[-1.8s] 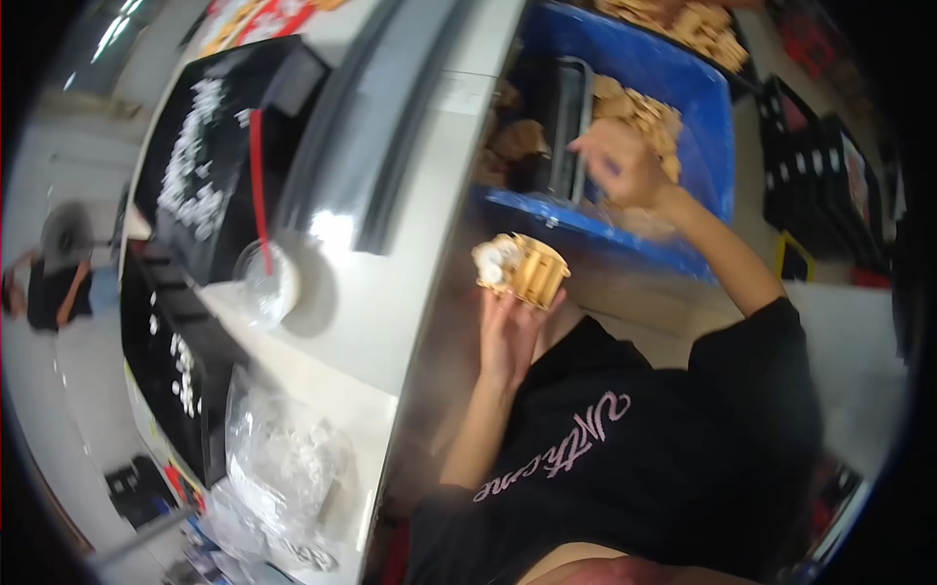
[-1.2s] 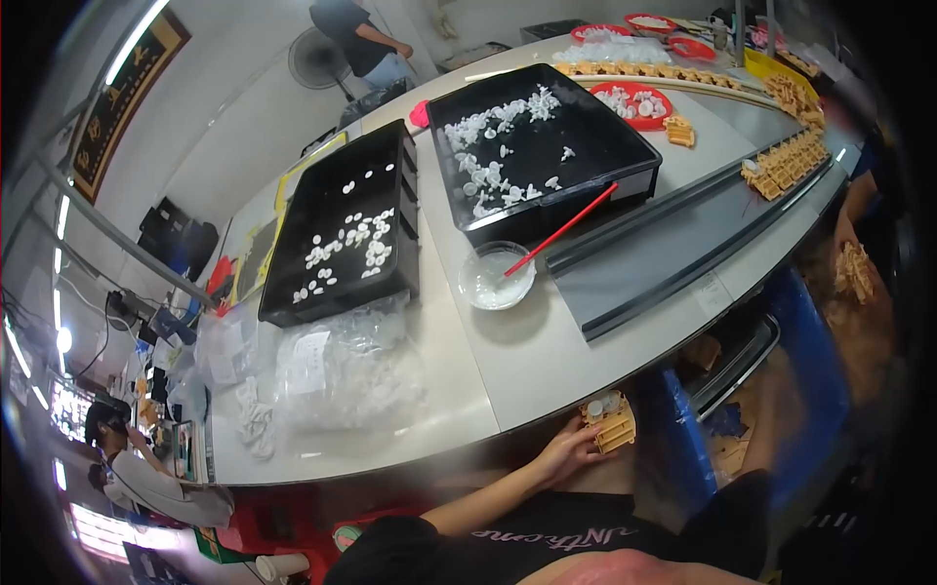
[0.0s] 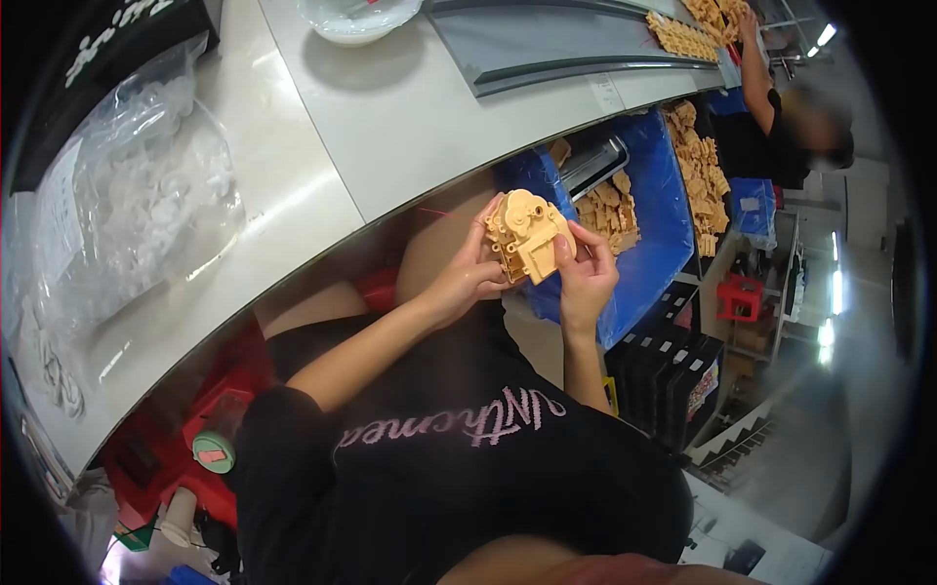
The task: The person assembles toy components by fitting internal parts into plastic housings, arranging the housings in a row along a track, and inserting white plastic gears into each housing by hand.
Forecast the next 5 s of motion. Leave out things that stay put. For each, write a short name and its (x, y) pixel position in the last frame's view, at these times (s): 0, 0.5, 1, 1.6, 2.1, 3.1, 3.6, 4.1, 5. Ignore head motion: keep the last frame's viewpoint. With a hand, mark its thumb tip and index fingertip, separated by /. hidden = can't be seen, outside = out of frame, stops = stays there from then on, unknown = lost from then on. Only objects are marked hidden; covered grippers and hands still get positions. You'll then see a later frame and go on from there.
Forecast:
tan plastic housing with white gears: (515, 246) (515, 242) (511, 236) (503, 232) (522, 267) (519, 262) (500, 249) (598, 183) hidden
tan plastic housing cover: (533, 233) (530, 233) (522, 225) (511, 226) (525, 259) (520, 253) (501, 241) (602, 180) hidden
left hand: (506, 271)/(499, 200) (513, 258)/(499, 197) (509, 247)/(489, 189) (499, 226)/(485, 190) (514, 261)/(508, 236) (509, 260)/(501, 232) (492, 244)/(483, 223) (474, 212)/(474, 193) (464, 209)/(470, 197)
right hand: (558, 240)/(570, 226) (549, 249)/(565, 236) (546, 244)/(559, 228) (541, 242)/(555, 227) (536, 259)/(541, 236) (529, 256)/(538, 239) (509, 239)/(518, 226) (617, 169)/(614, 171) (664, 44)/(669, 43)

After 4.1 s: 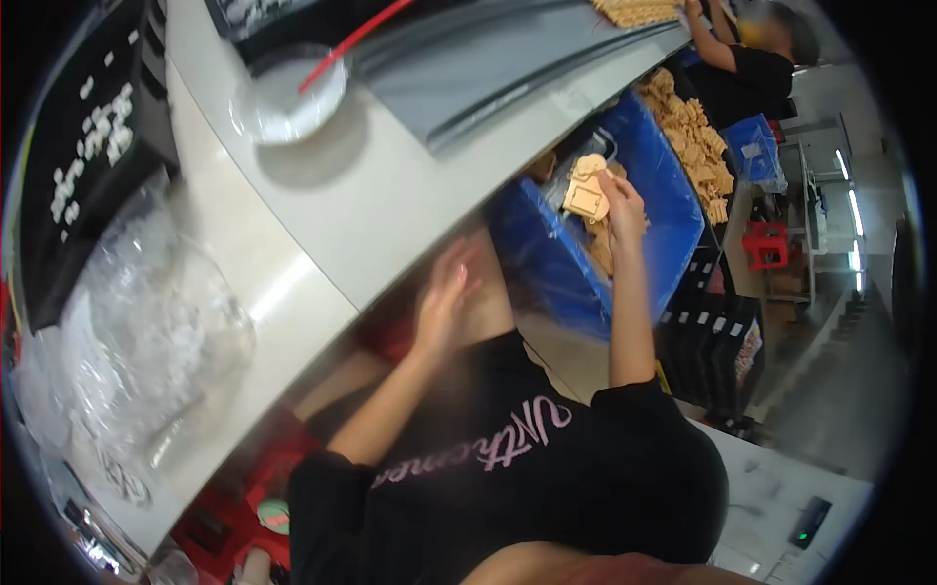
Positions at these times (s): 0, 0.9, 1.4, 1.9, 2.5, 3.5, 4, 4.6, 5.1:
tan plastic housing with white gears: hidden (616, 4) (644, 23) (603, 248) (558, 277) (533, 270) (530, 270) (536, 265) (537, 264)
tan plastic housing cover: hidden hidden hidden hidden hidden hidden (584, 252) (608, 226) (556, 242)
left hand: (460, 267)/(460, 242) (452, 263)/(458, 246) (476, 263)/(486, 248) (554, 259)/(549, 229) (527, 268)/(533, 247) (504, 260)/(508, 237) (502, 262)/(504, 237) (510, 269)/(507, 235) (518, 276)/(515, 238)
right hand: (600, 173)/(598, 174) (616, 20)/(621, 18) (642, 44)/(647, 45) (587, 285)/(597, 276) (601, 242)/(611, 232) (577, 274)/(581, 272) (582, 264)/(589, 259) (620, 231)/(624, 204) (580, 242)/(574, 213)

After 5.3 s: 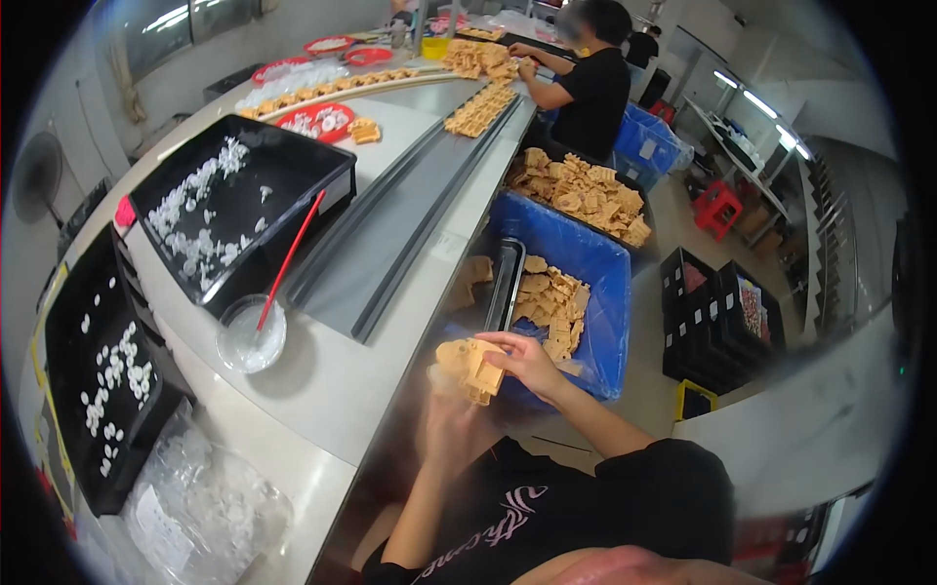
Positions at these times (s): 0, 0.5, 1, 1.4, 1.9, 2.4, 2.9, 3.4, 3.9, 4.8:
tan plastic housing with white gears: (463, 383) (460, 384) (459, 383) (456, 383) (457, 383) (456, 383) (454, 388) (448, 390) (447, 394) (456, 408)
tan plastic housing cover: (471, 363) (464, 371) (464, 369) (460, 368) (464, 366) (464, 368) (464, 373) (458, 377) (446, 386) (453, 401)
left hand: (458, 398)/(448, 370) (457, 400)/(442, 369) (460, 404)/(435, 369) (458, 405)/(431, 370) (463, 408)/(435, 368) (465, 405)/(434, 367) (461, 410)/(424, 370) (457, 404)/(422, 368) (437, 391)/(424, 371) (447, 405)/(433, 397)
right hand: (486, 357)/(477, 338) (478, 363)/(470, 344) (477, 363)/(471, 342) (472, 361)/(467, 342) (475, 358)/(469, 341) (474, 359)/(469, 342) (473, 362)/(470, 345) (468, 366)/(465, 350) (463, 378)/(457, 363) (457, 392)/(452, 379)

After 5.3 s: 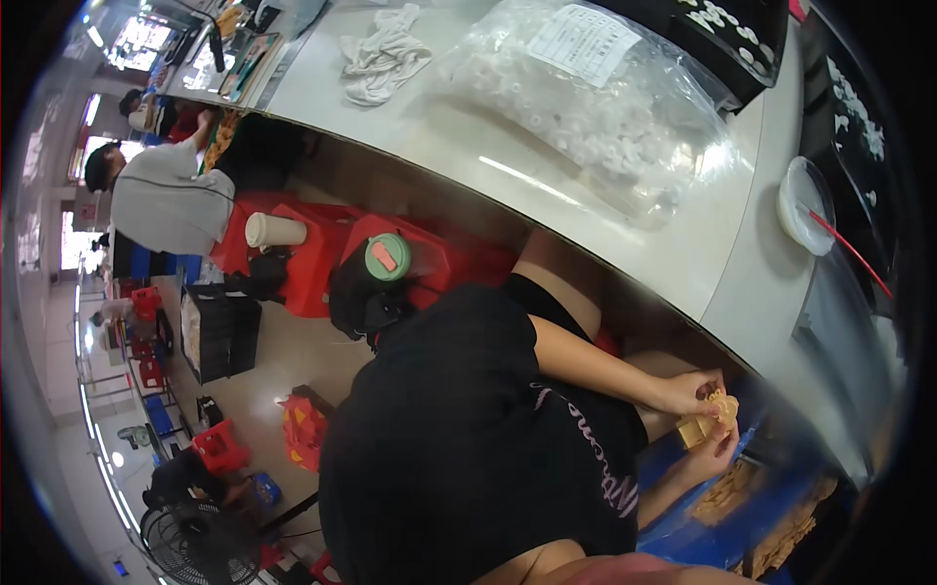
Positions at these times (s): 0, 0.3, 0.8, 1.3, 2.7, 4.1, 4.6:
tan plastic housing with white gears: (706, 418) (719, 414) (722, 425) (759, 425) hidden hidden hidden
tan plastic housing cover: (713, 415) (724, 413) (729, 422) (761, 432) hidden hidden hidden
left hand: (718, 414)/(722, 394) (707, 424)/(721, 401) (705, 432)/(728, 409) (734, 442)/(771, 422) (740, 316)/(758, 314) (730, 312)/(748, 314) (731, 315)/(752, 315)
right hand: (727, 423)/(730, 417) (732, 430)/(736, 418) (726, 436)/(730, 429) (740, 446)/(767, 429) unknown

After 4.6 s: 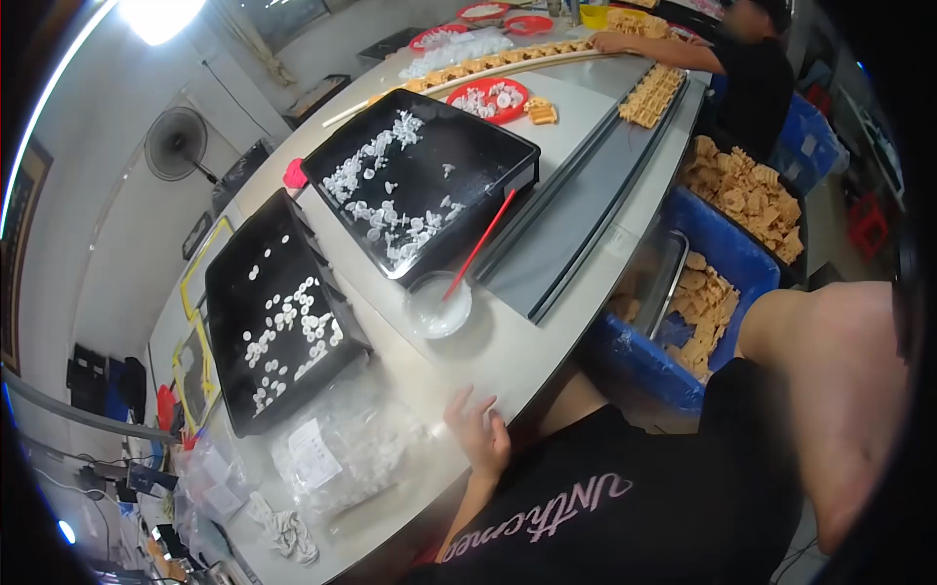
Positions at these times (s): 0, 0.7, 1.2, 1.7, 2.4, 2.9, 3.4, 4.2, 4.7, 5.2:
row of tan plastic housings: (651, 95) (651, 95) (651, 95) (651, 95) (651, 95) (597, 179) (588, 191) (574, 208) (540, 243) (540, 243)
left hand: (491, 416)/(493, 401) (490, 415)/(492, 401) (484, 413)/(485, 397) (483, 410)/(482, 394) (485, 409)/(484, 394) (490, 407)/(488, 393) (493, 407)/(491, 393) (485, 418)/(481, 402) (470, 451)/(467, 443) (449, 493)/(443, 487)

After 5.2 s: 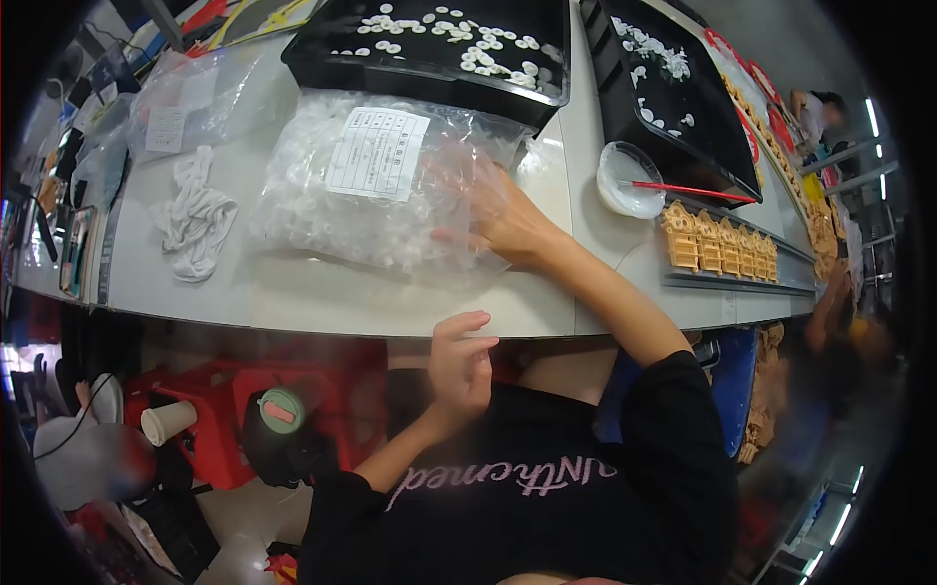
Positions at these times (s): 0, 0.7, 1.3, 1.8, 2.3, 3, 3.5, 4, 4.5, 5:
handful of white plastic gears: hidden (469, 214) (472, 222) (508, 202) (579, 220) (573, 273) (582, 272) (580, 271) (583, 274) hidden
small white plastic gear: hidden hidden hidden hidden hidden hidden (609, 262) (665, 250) (692, 219) (692, 218)
left hand: (480, 351)/(491, 339) (507, 338)/(518, 331) (509, 335)/(522, 329) (505, 330)/(517, 323) (513, 296)/(552, 276) (558, 250)/(590, 241) (565, 248)/(600, 235) stops
right hand: (441, 233)/(429, 164) (441, 243)/(451, 201) (447, 242)/(459, 220) (476, 209)/(492, 190) (544, 213)/(558, 209) (580, 292)/(583, 265) (611, 299)/(618, 279) (668, 265)/(680, 257) (696, 230)/(697, 224) (699, 229)/(701, 225)

